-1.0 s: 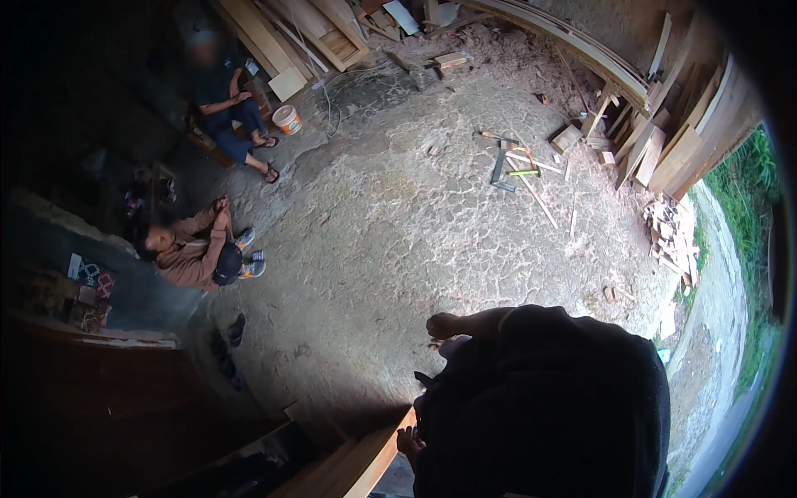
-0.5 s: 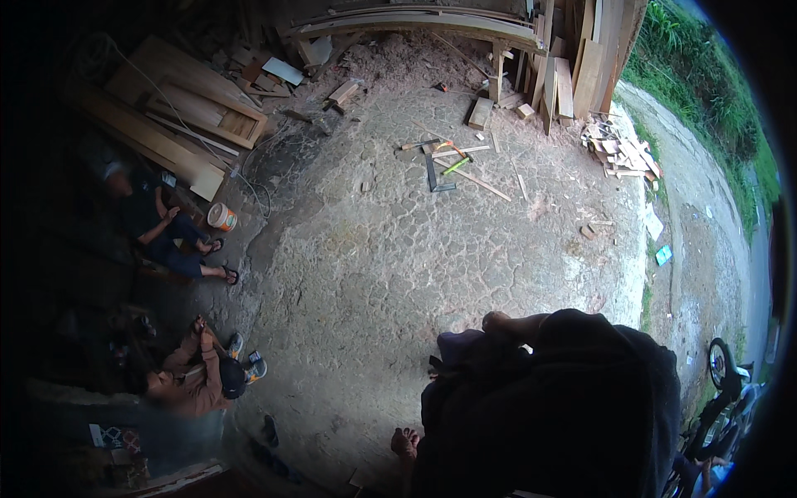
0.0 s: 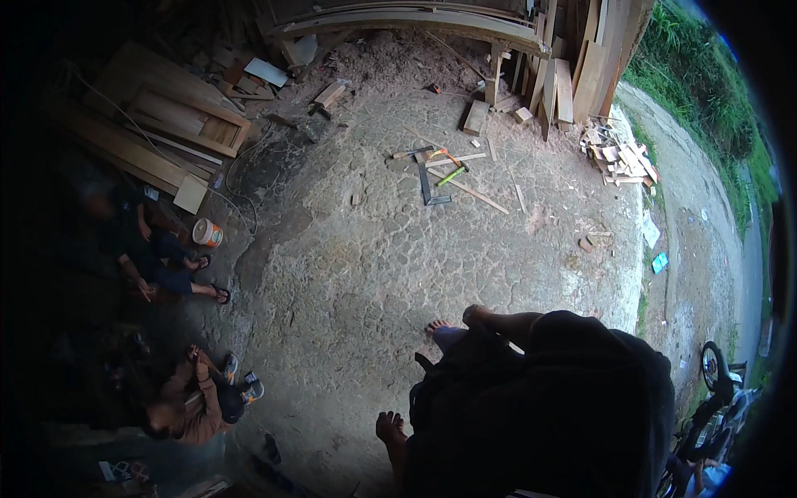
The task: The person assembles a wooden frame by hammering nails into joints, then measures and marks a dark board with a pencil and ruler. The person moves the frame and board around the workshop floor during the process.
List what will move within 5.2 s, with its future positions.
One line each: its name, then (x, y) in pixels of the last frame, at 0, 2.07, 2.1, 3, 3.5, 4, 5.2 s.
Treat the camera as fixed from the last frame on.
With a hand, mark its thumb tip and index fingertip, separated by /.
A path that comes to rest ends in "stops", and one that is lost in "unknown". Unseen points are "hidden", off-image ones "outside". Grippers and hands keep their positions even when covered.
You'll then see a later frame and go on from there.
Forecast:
left hand: (381, 412)/(381, 411) (420, 469)/(424, 463) (420, 470)/(424, 464) outside outside outside outside
right hand: (471, 325)/(472, 324) (333, 387)/(336, 384) (324, 394)/(328, 393) outside stops

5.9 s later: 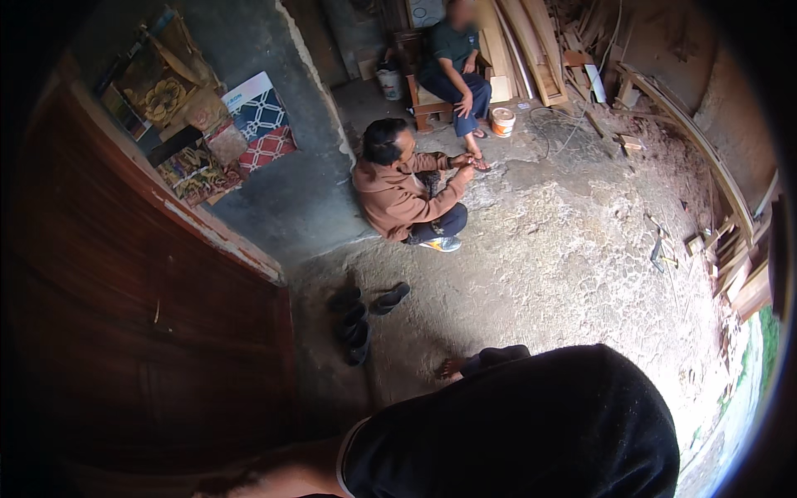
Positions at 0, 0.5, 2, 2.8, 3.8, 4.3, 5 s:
dark tinted glass pane: hidden hidden (318, 485) (330, 463) (338, 431) (342, 361) (454, 316)
left hand: (396, 428)/(398, 425) (396, 425)/(398, 423) (432, 468)/(428, 464) (389, 447)/(375, 441) (390, 421)/(382, 415) (399, 409)/(392, 405) (443, 378)/(439, 372)
right hand: (350, 443)/(352, 436) (302, 467)/(302, 457) outside/(207, 490) outside outside outside (484, 425)/(445, 356)

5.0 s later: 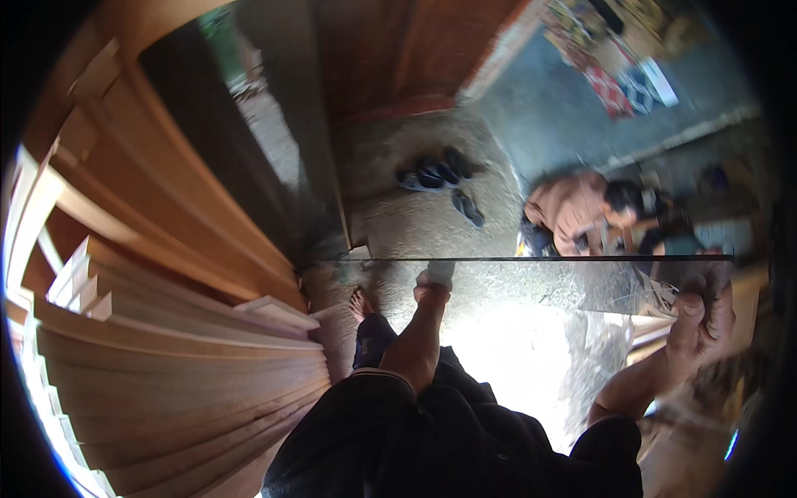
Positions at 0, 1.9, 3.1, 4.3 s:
dark tinted glass pane: (479, 274) outside outside outside
left hand: (421, 271)/(426, 266) (541, 465)/(538, 473) (594, 493)/(592, 496) outside
right hand: (685, 296)/(697, 262) outside outside outside

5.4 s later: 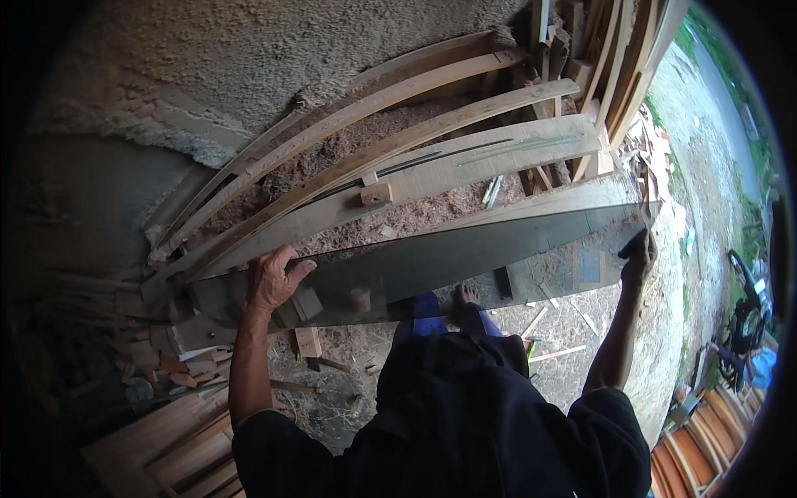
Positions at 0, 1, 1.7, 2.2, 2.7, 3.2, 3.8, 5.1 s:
dark tinted glass pane: (417, 271) (423, 230) (398, 240) (405, 244) (395, 253) (397, 252) (426, 222) (439, 215)
left hand: (316, 263)/(295, 261) (333, 196)/(322, 209) (337, 198)/(327, 211) (340, 205)/(328, 218) (344, 207)/(336, 215) (346, 206)/(337, 214) (354, 219)/(347, 198) (400, 379)/(408, 358)
right hand: (647, 230)/(635, 242) (567, 158)/(573, 170) (570, 165)/(580, 173) (570, 163)/(578, 166) (576, 169)/(588, 164) (558, 204)/(575, 192) (526, 346)/(528, 347) (436, 383)/(450, 376)

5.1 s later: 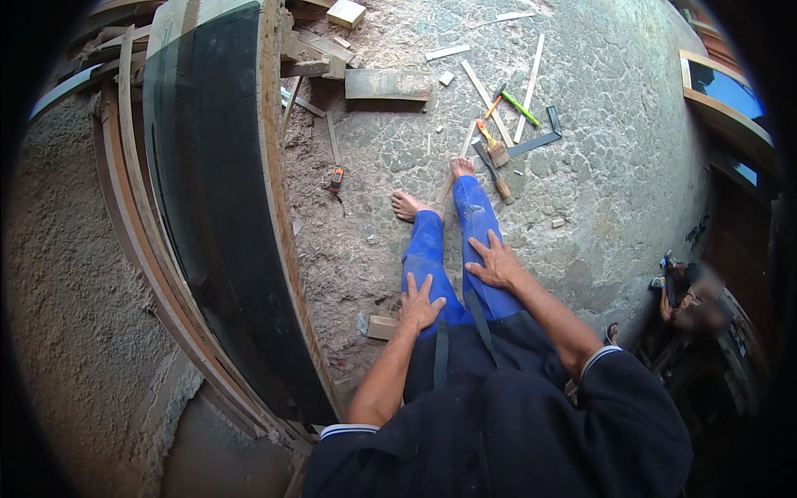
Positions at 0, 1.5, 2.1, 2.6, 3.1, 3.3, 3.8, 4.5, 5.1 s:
thin flat wooden ruler strip: hidden outside outside outside outside outside (219, 179) (210, 173) (213, 175)
left hand: (444, 301)/(427, 275) (500, 272)/(485, 267) (442, 275)/(440, 268) (382, 257)/(381, 246) (357, 234)/(357, 224) (336, 226)/(335, 216) (262, 162)/(223, 157) (259, 153)/(218, 161) (265, 157)/(222, 164)
right hand: (469, 266)/(475, 238) (528, 239)/(522, 231) outside outside outside outside (299, 157)/(300, 150) (290, 181)/(290, 175) (303, 205)/(305, 163)

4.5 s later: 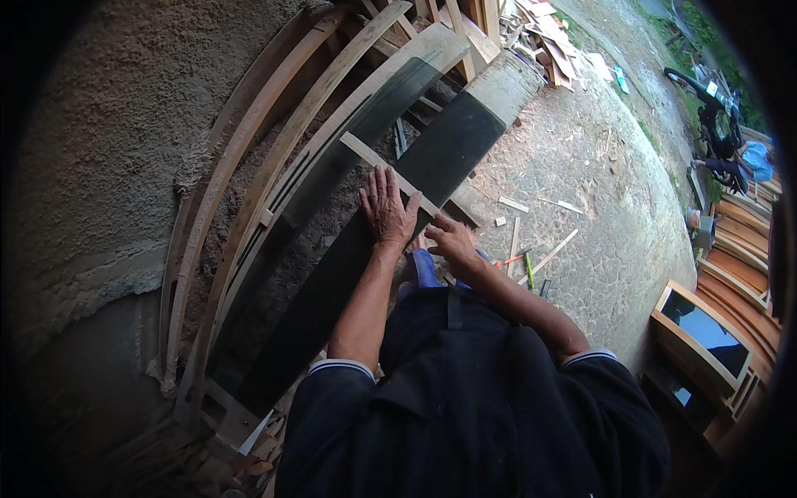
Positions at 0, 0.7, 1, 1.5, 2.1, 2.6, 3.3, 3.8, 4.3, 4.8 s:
thin flat wooden ruler strip: (392, 176) (391, 178) (388, 173) (389, 173) (387, 175) (382, 172) (389, 173) (389, 186) (345, 227) (357, 235)
right hand: (428, 227)/(424, 222) (419, 245)/(429, 221) (415, 238)/(434, 214) (415, 234)/(431, 219) (406, 234)/(423, 214) (424, 227)/(424, 211) (508, 292)/(504, 288) (525, 255)/(526, 246) (350, 203)/(336, 193) (300, 199)/(297, 193)

